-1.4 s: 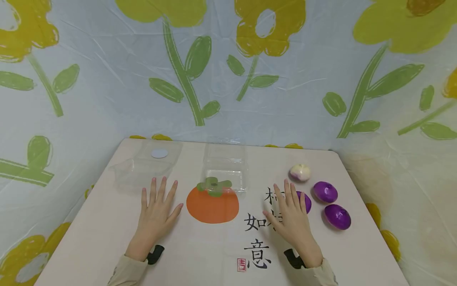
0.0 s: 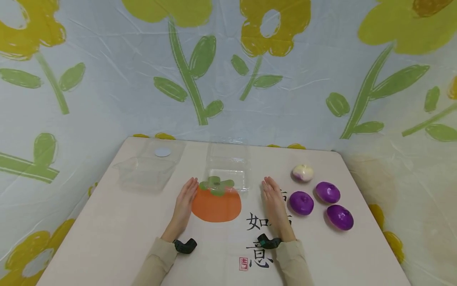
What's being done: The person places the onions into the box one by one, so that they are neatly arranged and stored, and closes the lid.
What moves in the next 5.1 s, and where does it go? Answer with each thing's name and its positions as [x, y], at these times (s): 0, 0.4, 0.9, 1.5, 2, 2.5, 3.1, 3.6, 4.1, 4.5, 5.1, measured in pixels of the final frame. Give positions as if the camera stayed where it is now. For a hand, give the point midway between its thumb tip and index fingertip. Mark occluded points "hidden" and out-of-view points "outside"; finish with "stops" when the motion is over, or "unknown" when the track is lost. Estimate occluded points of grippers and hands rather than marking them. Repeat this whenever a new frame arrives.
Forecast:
clear plastic clamshell box: [228, 171] [228, 171] [228, 171] [228, 171] [227, 172] [227, 172] [228, 173] [228, 176] [228, 181] [227, 184] [226, 187]
left hand: [193, 184] [202, 179] [207, 183] [208, 185] [207, 186] [208, 186] [208, 187] [208, 190] [207, 196] [206, 203] [205, 205]
right hand: [271, 183] [260, 182] [251, 185] [249, 187] [250, 188] [250, 189] [250, 190] [250, 194] [251, 197] [252, 200] [253, 201]

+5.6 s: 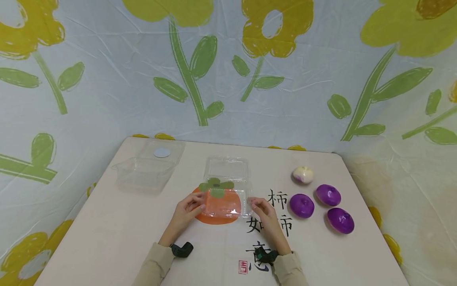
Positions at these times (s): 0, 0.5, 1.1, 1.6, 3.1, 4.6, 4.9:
purple onion: [301, 206] [301, 206] [301, 206] [301, 206] [302, 205] [296, 194] [288, 190]
right hand: [253, 206] [253, 207] [253, 207] [257, 202] [305, 198] [296, 190] [288, 186]

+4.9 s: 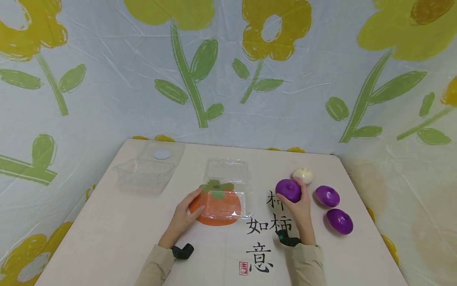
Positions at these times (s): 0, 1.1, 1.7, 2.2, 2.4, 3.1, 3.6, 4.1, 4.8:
purple onion: [288, 191] [248, 190] [229, 196] [223, 197] [222, 197] [223, 202] [221, 199] [218, 197] [217, 196]
right hand: [288, 187] [245, 187] [224, 195] [218, 196] [217, 197] [221, 200] [221, 198] [218, 196] [219, 194]

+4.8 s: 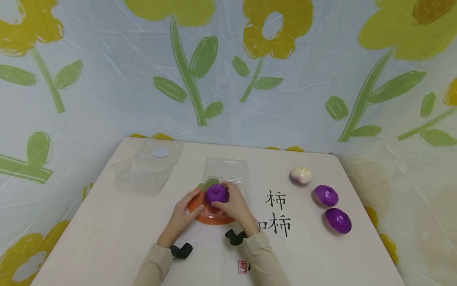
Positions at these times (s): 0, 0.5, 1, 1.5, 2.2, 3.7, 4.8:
white onion: [301, 176] [301, 176] [301, 176] [301, 176] [301, 174] [298, 175] [280, 175]
right hand: [218, 194] [225, 188] [257, 175] [289, 164] [303, 171] [301, 174] [281, 175]

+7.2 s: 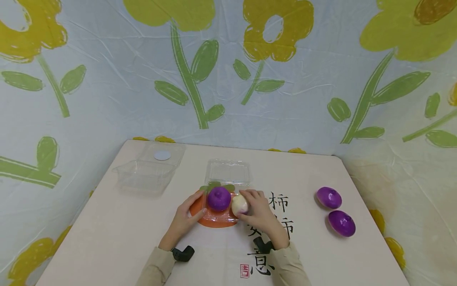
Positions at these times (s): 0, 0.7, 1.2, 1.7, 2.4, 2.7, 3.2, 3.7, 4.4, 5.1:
right hand: [239, 204] [240, 202] [239, 206] [240, 208] [256, 191] [255, 192] [254, 193] [255, 192] [256, 190] [252, 193]

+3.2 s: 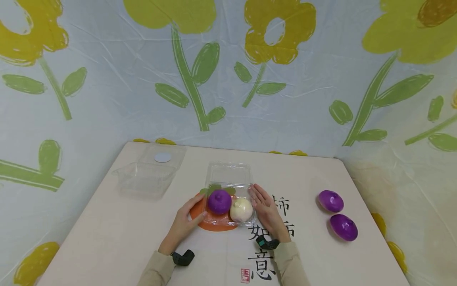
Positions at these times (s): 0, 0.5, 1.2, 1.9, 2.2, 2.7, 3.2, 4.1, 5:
clear plastic clamshell box: [229, 196] [229, 194] [230, 192] [231, 202] stops
left hand: [206, 206] [206, 206] [206, 206] [205, 205] [201, 202] [204, 205] [204, 205] [205, 210] [205, 222]
right hand: [255, 196] [255, 195] [257, 193] [253, 196] [253, 198] [253, 199] [260, 193] [257, 209] [254, 223]

